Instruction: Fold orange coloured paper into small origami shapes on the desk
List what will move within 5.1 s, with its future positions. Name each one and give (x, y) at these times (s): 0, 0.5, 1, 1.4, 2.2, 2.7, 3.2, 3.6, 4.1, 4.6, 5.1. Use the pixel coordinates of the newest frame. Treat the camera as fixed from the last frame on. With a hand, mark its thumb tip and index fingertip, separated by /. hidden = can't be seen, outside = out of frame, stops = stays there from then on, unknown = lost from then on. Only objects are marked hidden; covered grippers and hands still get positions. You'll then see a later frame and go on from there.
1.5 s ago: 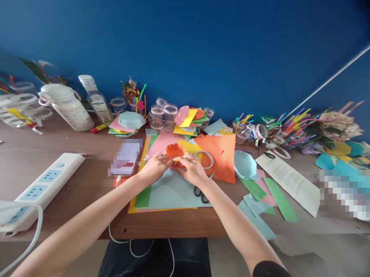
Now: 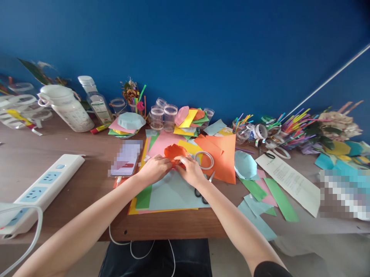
left hand: (172, 167)/(170, 168) (168, 167)/(173, 168) (169, 163)/(171, 165) (171, 163)/(172, 164) (172, 163)/(173, 156) (173, 162)/(173, 163) (173, 164)/(174, 161) (174, 162)/(173, 162) (174, 163)/(174, 165) (167, 160)/(172, 164) (176, 165)/(173, 165)

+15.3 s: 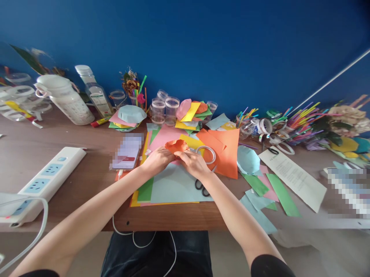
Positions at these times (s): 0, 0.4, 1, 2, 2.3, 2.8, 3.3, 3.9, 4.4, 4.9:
left hand: (176, 158)/(178, 159) (175, 159)/(173, 160) (173, 157)/(173, 160) (175, 160)/(175, 159) (170, 159)/(170, 156) (173, 162)/(174, 161) (172, 161)/(170, 161) (172, 162)/(172, 160) (170, 162)/(170, 161) (170, 160)/(169, 160)

